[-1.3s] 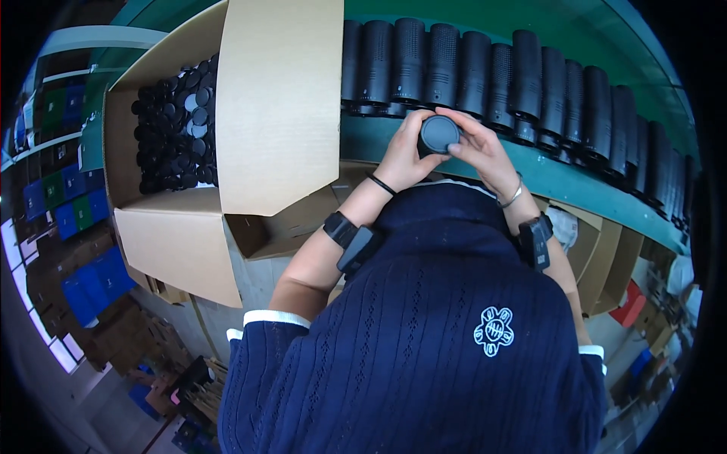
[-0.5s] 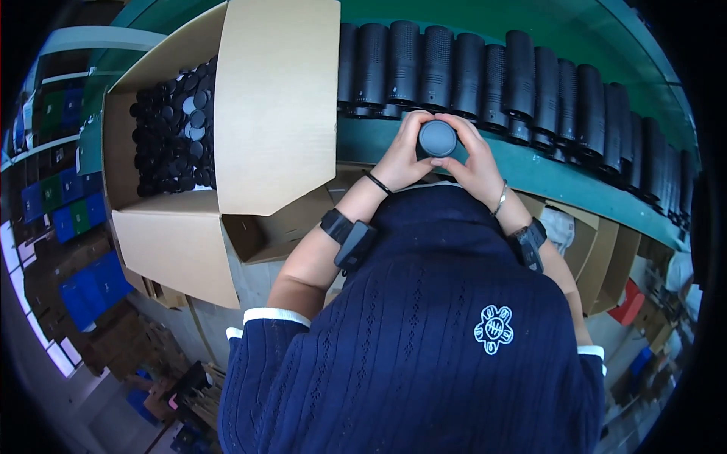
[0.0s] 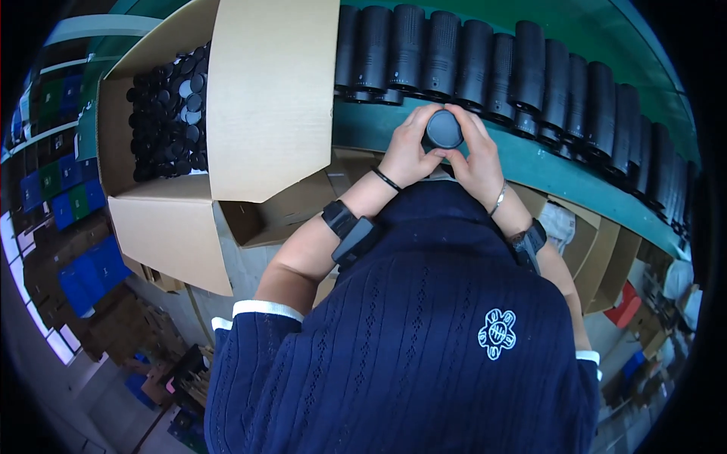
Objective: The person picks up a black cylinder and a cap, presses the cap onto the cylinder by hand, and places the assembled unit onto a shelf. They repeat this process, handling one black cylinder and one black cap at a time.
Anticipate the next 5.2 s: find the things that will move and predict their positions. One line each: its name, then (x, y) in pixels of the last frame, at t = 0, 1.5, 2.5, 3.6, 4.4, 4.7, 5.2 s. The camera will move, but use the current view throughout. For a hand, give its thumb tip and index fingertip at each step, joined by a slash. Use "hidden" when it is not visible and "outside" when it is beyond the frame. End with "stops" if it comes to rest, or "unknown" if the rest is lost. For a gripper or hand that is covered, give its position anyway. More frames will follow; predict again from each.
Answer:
black plastic cylinder: (438, 138) (443, 129) (448, 128) (439, 130) (450, 129) (449, 127) (438, 127)
round black cap: (445, 128) (450, 122) (455, 123) (456, 129) (461, 122) (461, 119) (475, 135)
left hand: (449, 151)/(442, 105) (451, 145)/(443, 102) (452, 143)/(449, 101) (450, 154)/(447, 104) (459, 147)/(453, 103) (460, 144)/(453, 102) (455, 147)/(462, 111)
right hand: (441, 149)/(448, 105) (444, 142)/(446, 99) (455, 143)/(463, 99) (460, 156)/(462, 103) (451, 147)/(461, 102) (452, 142)/(460, 102) (467, 148)/(468, 115)

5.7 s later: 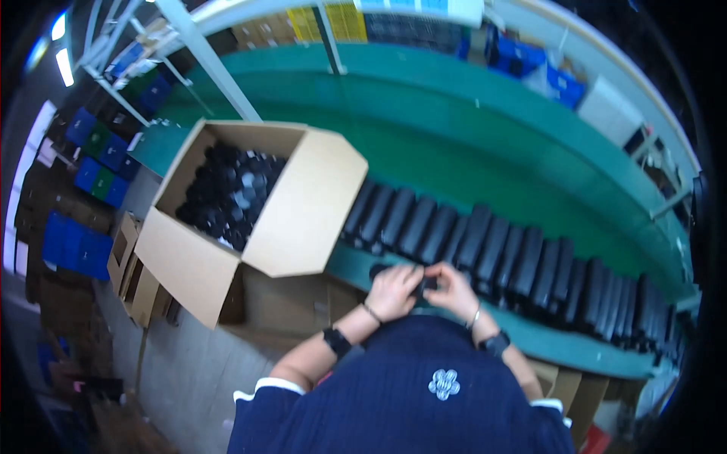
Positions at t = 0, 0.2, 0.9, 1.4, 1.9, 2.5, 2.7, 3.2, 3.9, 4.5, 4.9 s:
black plastic cylinder: (403, 280) (403, 286) (410, 278) (407, 274) (404, 272) (404, 277) (403, 271) (402, 271) (393, 267) stops
round black cap: (429, 285) (428, 291) (410, 264) (413, 265) (411, 262) (411, 267) (409, 261) (408, 259) (402, 259) stops
left hand: (412, 294)/(422, 268) (415, 302)/(423, 279) (417, 281)/(412, 252) (417, 281)/(410, 259) (412, 282)/(407, 254) (414, 286)/(408, 260) (412, 283)/(408, 258) (408, 279)/(402, 255) (401, 281)/(399, 251) (402, 271)/(398, 250) (399, 274)/(396, 247)
right hand: (425, 294)/(427, 275) (425, 302)/(427, 283) (411, 292)/(415, 250) (411, 284)/(414, 256) (409, 279)/(411, 253) (403, 283)/(408, 258) (403, 277)/(409, 253) (403, 276)/(407, 248) (396, 274)/(403, 245) stops

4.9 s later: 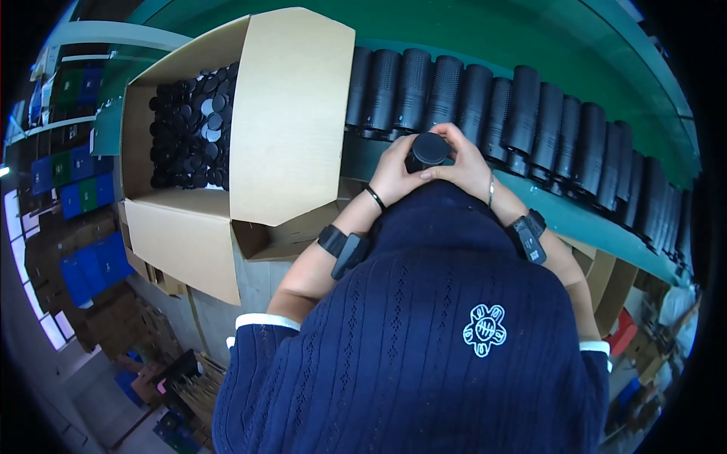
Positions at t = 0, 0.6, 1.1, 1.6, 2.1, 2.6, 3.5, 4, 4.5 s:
black plastic cylinder: (421, 160) (423, 160) (423, 164) (424, 160) (427, 165) (424, 162) (434, 162) (427, 144) (430, 151)
round black cap: (429, 148) (427, 147) (430, 151) (438, 149) (438, 154) (435, 149) (440, 149) (414, 112) (430, 124)
left hand: (436, 172)/(423, 135) (433, 170)/(423, 139) (436, 175)/(423, 140) (437, 179)/(434, 139) (438, 174)/(430, 139) (437, 178)/(426, 139) (446, 170)/(434, 130) (423, 139)/(414, 112) (438, 156)/(420, 115)
right hand: (428, 168)/(429, 131) (423, 168)/(428, 135) (429, 177)/(428, 135) (433, 176)/(436, 135) (431, 172)/(436, 134) (437, 173)/(435, 132) (441, 170)/(441, 129) (460, 114)/(447, 99) (441, 155)/(443, 110)

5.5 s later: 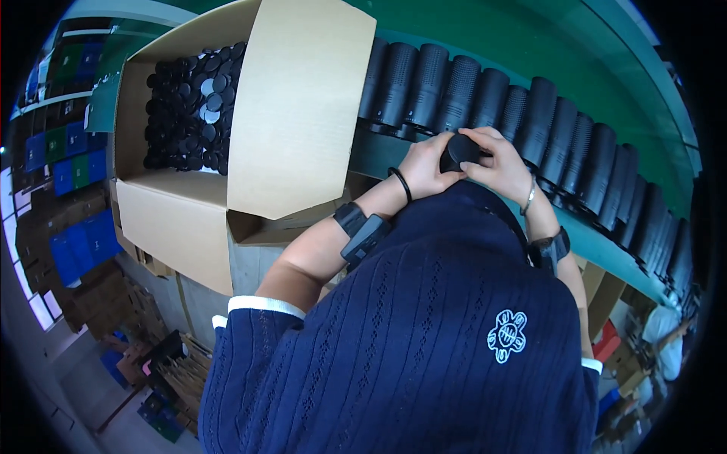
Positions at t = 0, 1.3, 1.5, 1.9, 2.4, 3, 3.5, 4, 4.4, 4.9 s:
round black cap: (463, 150) (469, 157) (468, 158) (455, 148) (465, 151) (472, 153) (474, 153) stops
left hand: (462, 172)/(455, 135) (457, 179)/(457, 144) (456, 180)/(456, 145) (458, 177)/(451, 132) (463, 174)/(457, 136) (468, 180)/(462, 140) stops
right hand: (464, 165)/(463, 128) (467, 170)/(463, 147) (469, 167)/(463, 145) (451, 172)/(451, 126) (461, 170)/(458, 134) (462, 158)/(463, 143) (468, 156)/(466, 140) (465, 154)/(466, 138) (476, 153)/(478, 143) (463, 151)/(469, 142)

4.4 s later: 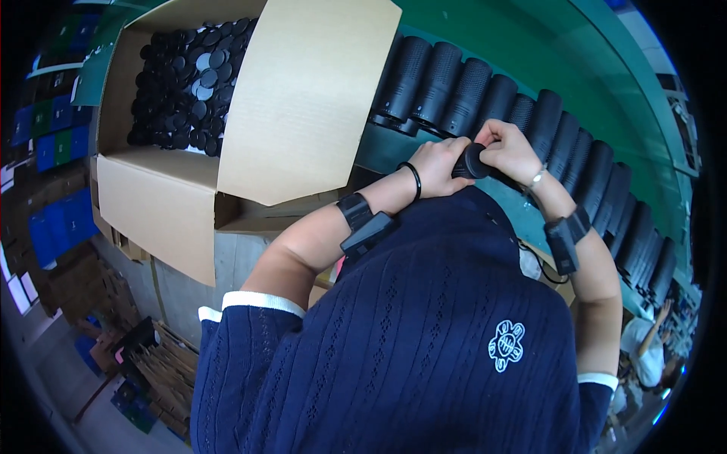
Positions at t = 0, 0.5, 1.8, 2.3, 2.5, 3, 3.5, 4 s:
black plastic cylinder: (460, 165) (461, 164) (451, 161) (441, 160) (437, 162) (444, 155) (425, 149) (390, 135)
round black cap: (478, 160) (478, 160) (464, 156) (450, 148) (446, 149) (451, 143) (435, 142) (395, 128)
left hand: (469, 182)/(469, 147) (470, 182)/(468, 144) (466, 184)/(462, 139) (450, 180)/(441, 135) (448, 181)/(440, 138) (451, 172)/(444, 135) (431, 169)/(425, 124) (398, 152)/(392, 113)
right hand: (479, 155)/(481, 146) (468, 152)/(473, 144) (486, 169)/(467, 137) (446, 175)/(453, 135) (441, 182)/(444, 133) (441, 169)/(448, 133) (431, 169)/(444, 126) (399, 157)/(409, 117)

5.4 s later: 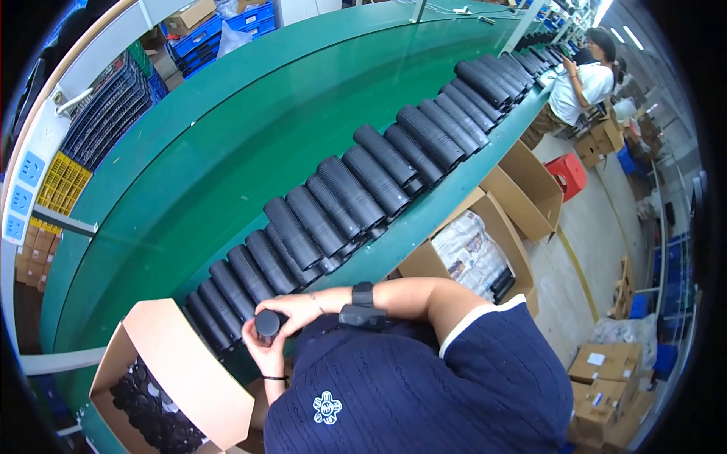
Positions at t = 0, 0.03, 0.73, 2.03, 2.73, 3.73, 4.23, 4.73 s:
black plastic cylinder: (268, 333) (266, 330) (281, 330) (267, 330) (271, 324) (311, 307) (382, 303) (429, 315)
round black cap: (267, 322) (265, 321) (276, 320) (265, 323) (268, 318) (311, 299) (389, 300) (438, 314)
left hand: (283, 331)/(253, 319) (282, 332)/(254, 319) (295, 326)/(265, 311) (284, 330)/(257, 315) (287, 328)/(262, 312) (329, 293)/(306, 267) (386, 318)/(386, 284) (427, 332)/(442, 306)
right hand: (284, 343)/(257, 317) (283, 340)/(257, 314) (290, 333)/(265, 314) (279, 342)/(259, 315) (282, 334)/(264, 311) (320, 323)/(307, 291) (380, 315)/(394, 287) (423, 318)/(441, 305)

